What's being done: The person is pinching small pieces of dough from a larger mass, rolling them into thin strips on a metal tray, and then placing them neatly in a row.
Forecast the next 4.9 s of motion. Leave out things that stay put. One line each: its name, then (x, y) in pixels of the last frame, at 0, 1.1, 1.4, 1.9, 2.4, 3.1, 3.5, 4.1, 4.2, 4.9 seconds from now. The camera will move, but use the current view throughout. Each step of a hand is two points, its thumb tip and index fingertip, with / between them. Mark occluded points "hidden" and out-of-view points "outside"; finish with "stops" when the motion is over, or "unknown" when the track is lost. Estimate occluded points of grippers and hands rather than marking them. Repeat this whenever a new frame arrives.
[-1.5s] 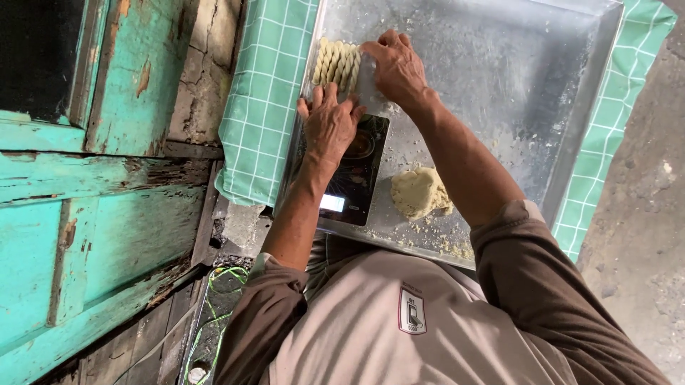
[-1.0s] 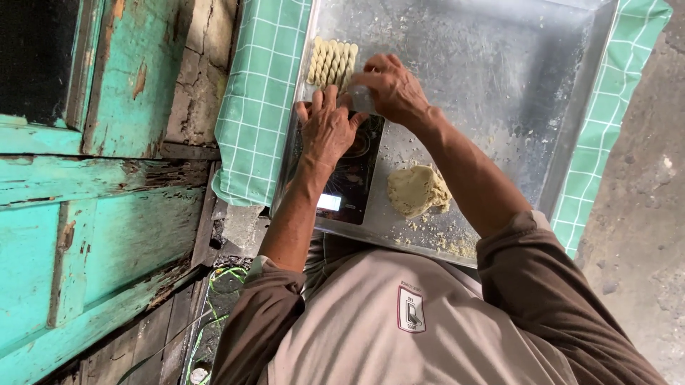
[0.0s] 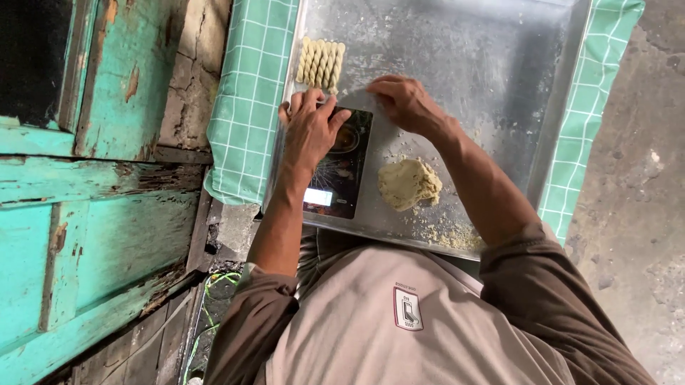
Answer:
large dough lump: (409, 183) (416, 181) (418, 181) (419, 192) (418, 191) (422, 189) (418, 189) (412, 190) stops
small dough piece: hidden hidden hidden hidden (432, 188) (457, 179) (445, 184) (407, 168) (379, 157) (334, 147)
left hand: (346, 110)/(331, 106) (415, 206)/(417, 173) (402, 195)/(418, 158) (422, 210)/(430, 189) (429, 200)/(423, 176) (448, 197)/(447, 160) (447, 188)/(448, 180) (412, 171)/(415, 168) (379, 156)/(382, 154) (288, 134)/(284, 113)
right hand: (376, 97)/(363, 92) (429, 199)/(434, 168) (430, 197)/(434, 178) (436, 192)/(430, 178) (429, 195)/(434, 172) (468, 178)/(460, 164) (448, 185)/(448, 172) (440, 183)/(440, 177) (443, 183)/(445, 177) (473, 177)/(467, 173)

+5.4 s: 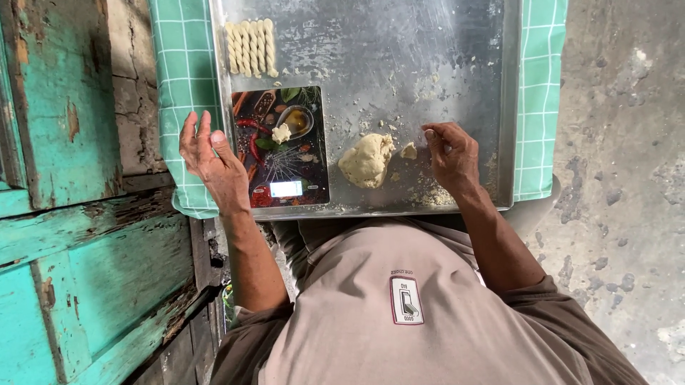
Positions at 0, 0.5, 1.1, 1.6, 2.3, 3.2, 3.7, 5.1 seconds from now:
small dough piece: (280, 134) (280, 134) (280, 134) (283, 129) (377, 168) (385, 158) (389, 160) (398, 168)
left hand: (215, 133)/(207, 112) (228, 131)/(225, 112) (258, 129)/(256, 120) (288, 135)/(282, 133) (376, 172)/(378, 167) (382, 160)/(383, 149) (389, 166)/(393, 163) (395, 167)/(396, 163)
right hand: (430, 129)/(425, 126) (429, 127)/(424, 126) (411, 148)/(411, 143) (409, 146)/(409, 135) (382, 177)/(380, 157) (390, 167)/(382, 148) (386, 158)/(388, 156) (396, 178)/(402, 166)

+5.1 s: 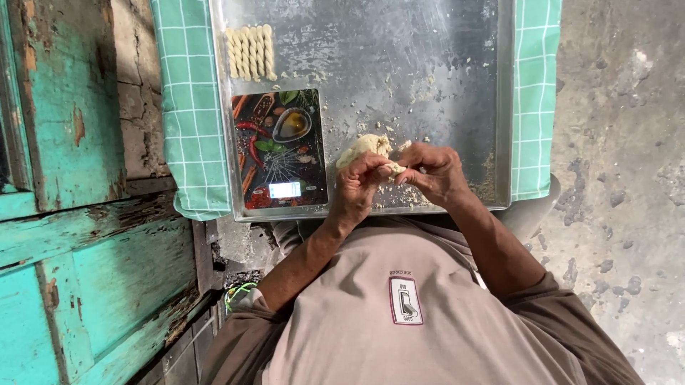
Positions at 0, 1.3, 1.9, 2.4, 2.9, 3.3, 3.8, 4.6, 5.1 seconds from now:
small dough piece: (393, 168) (396, 164) (393, 158) (393, 147) (399, 155) (392, 151) (397, 152) (395, 152) (395, 144)
left hand: (389, 167)/(392, 163) (397, 168)/(391, 156) (389, 156)/(391, 157) (389, 156)/(388, 153) (390, 158)/(391, 166) (388, 149)/(387, 146) (393, 154)/(394, 162) (389, 146)/(393, 150) (390, 142)/(390, 131)
right hand: (392, 178)/(397, 166) (399, 159)/(395, 160) (391, 165)/(395, 152) (395, 155)/(395, 153) (395, 166)/(400, 148) (392, 158)/(395, 145) (396, 157)/(404, 143) (392, 153)/(391, 140) (392, 151)/(394, 133)

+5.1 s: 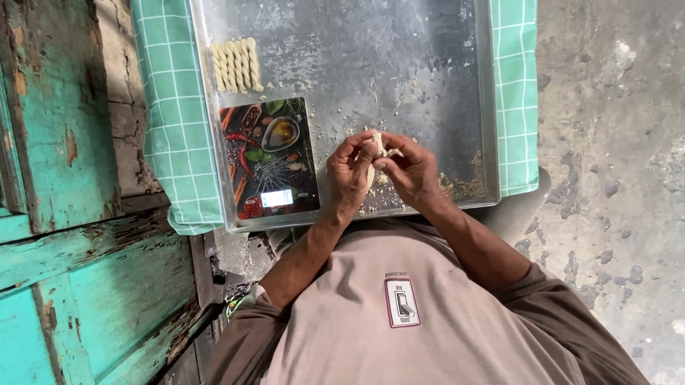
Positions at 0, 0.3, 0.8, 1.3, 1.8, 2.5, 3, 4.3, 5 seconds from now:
small dough piece: (380, 147) (384, 153) (379, 149) (385, 160) (383, 154) stops
left hand: (374, 145)/(373, 134) (370, 147)/(379, 152) (374, 151)/(378, 146) (376, 155)/(381, 168) (386, 154)/(383, 147) (388, 160)/(391, 154) (381, 149)/(387, 152) (383, 147)/(391, 157) (374, 149)/(387, 162)
right hand: (377, 153)/(378, 136) (377, 162)/(384, 141) (377, 158)/(378, 141) (376, 170)/(385, 155) (384, 160)/(392, 148) (391, 157)/(392, 150) (389, 156)/(387, 146) (389, 150)/(391, 147) (386, 159)/(391, 145)

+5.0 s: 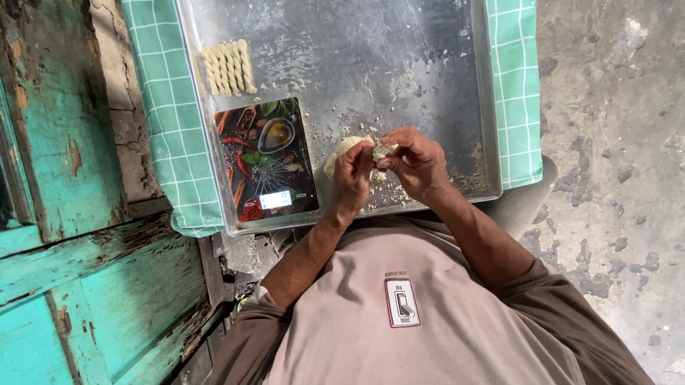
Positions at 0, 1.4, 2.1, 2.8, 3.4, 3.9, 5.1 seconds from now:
left hand: (367, 148)/(381, 160) (378, 147)/(379, 148) (389, 157)/(383, 148) (377, 149)/(388, 140) (347, 185)/(345, 140) (301, 133)/(342, 91) (398, 168)/(385, 159)
right hand: (380, 157)/(384, 142) (387, 146)/(383, 145) (390, 145)/(385, 156) (383, 156)/(390, 144) (359, 217)/(386, 125) (347, 198)/(329, 144) unknown

